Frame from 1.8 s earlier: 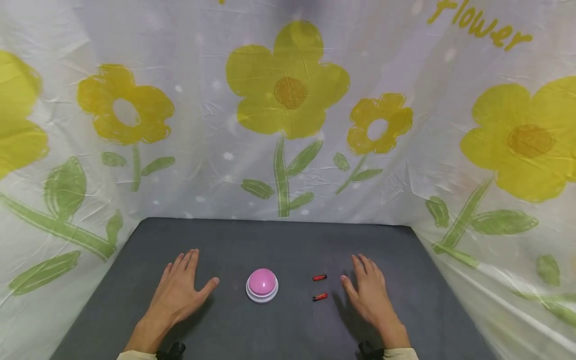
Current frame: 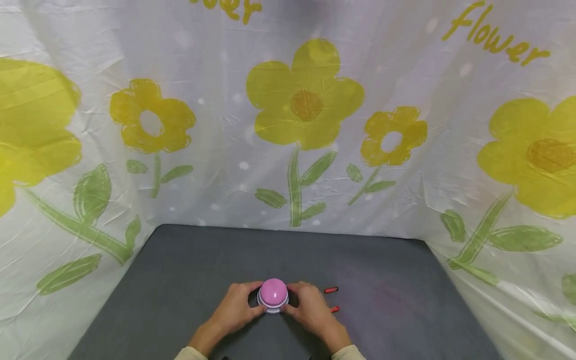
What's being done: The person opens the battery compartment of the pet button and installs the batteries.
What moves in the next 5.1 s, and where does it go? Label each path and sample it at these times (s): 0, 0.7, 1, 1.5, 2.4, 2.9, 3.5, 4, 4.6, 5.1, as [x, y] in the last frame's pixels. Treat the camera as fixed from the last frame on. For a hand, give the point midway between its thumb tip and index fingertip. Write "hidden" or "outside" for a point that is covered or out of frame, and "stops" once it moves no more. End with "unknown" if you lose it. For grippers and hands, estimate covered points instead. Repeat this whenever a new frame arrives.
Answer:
pink and white pet button: [274, 295] [272, 284] [271, 274] [271, 272] [271, 291] [273, 300] stops
white battery cover: hidden hidden hidden [273, 265] [271, 281] [273, 290] stops
left hand: [261, 295] [259, 283] [254, 270] [256, 269] [256, 286] [257, 297] [257, 299] stops
right hand: [278, 298] [277, 283] [280, 277] [280, 272] [277, 284] [279, 295] [279, 299] [278, 288] [267, 290] [266, 292]

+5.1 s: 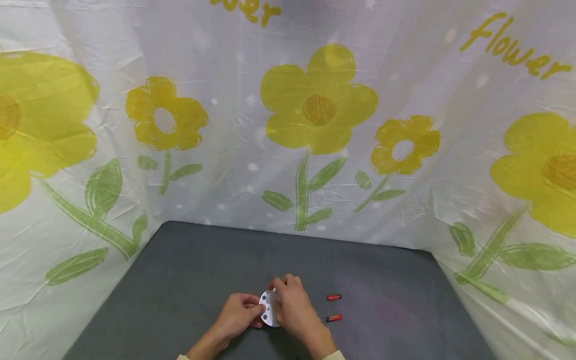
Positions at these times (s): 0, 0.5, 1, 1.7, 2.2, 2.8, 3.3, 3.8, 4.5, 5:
red and black battery: [334, 297] [334, 297] [334, 297] [334, 297] [334, 297] [332, 298] [331, 298] [326, 289] [299, 285] [285, 291]
white battery cover: [275, 296] [279, 295] [346, 291] [367, 319] stops
right hand: [269, 296] [280, 287] [345, 285] [365, 314] [358, 303] [333, 298] [326, 299] [320, 291] [296, 285] [283, 291]

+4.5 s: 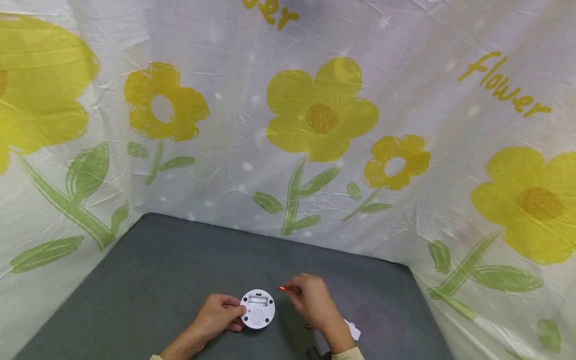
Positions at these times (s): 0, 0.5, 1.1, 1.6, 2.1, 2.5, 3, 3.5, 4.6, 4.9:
red and black battery: [284, 289] [270, 295] [260, 297] stops
right hand: [281, 290] [267, 295] [258, 298] [261, 293] [262, 296] [261, 297] [272, 292] [308, 295] [304, 323] [304, 318]

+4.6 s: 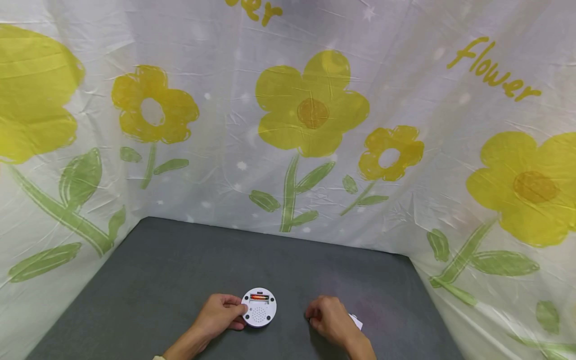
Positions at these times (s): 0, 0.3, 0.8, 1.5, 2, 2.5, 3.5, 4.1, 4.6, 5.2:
red and black battery: [312, 319] [310, 315] [298, 294] [269, 288] [254, 298] [254, 300] [256, 300] stops
right hand: [305, 319] [305, 313] [291, 293] [263, 287] [248, 296] [249, 299] [252, 290] [253, 297] [253, 296] [281, 285]

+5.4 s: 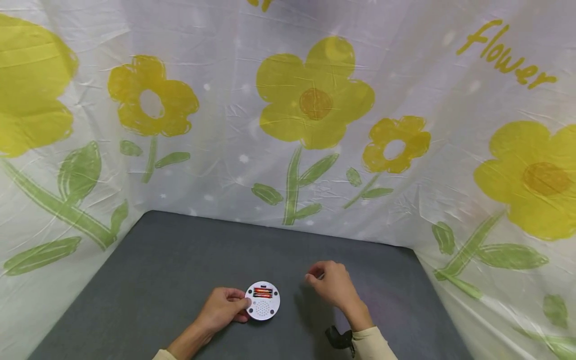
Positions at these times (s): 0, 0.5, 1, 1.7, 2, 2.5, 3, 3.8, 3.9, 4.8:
white battery cover: [356, 315] [356, 315] [356, 315] [354, 310] [353, 307] [339, 287] [316, 273] [281, 273] [277, 275] [262, 287]
right hand: [301, 276] [331, 284] [343, 299] [347, 311] [346, 308] [333, 288] [310, 274] [276, 274] [272, 275] [256, 287]

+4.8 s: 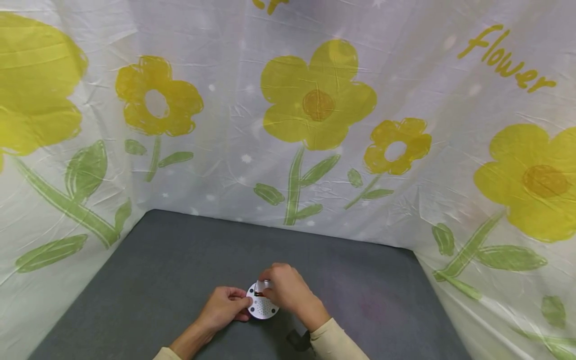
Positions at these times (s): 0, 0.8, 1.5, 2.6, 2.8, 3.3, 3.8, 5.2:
pink and white pet button: [263, 301] [262, 301] [263, 301] [264, 301] [264, 301] [266, 297] [271, 284] [277, 296]
white battery cover: [264, 286] [263, 290] [264, 291] [265, 291] [265, 291] [267, 288] [272, 275] hidden
left hand: [247, 299] [246, 299] [247, 299] [247, 300] [247, 299] [249, 294] [255, 271] [264, 293]
right hand: [258, 286] [259, 282] [265, 288] [274, 303] [272, 308] [273, 305] [281, 280] [279, 294]

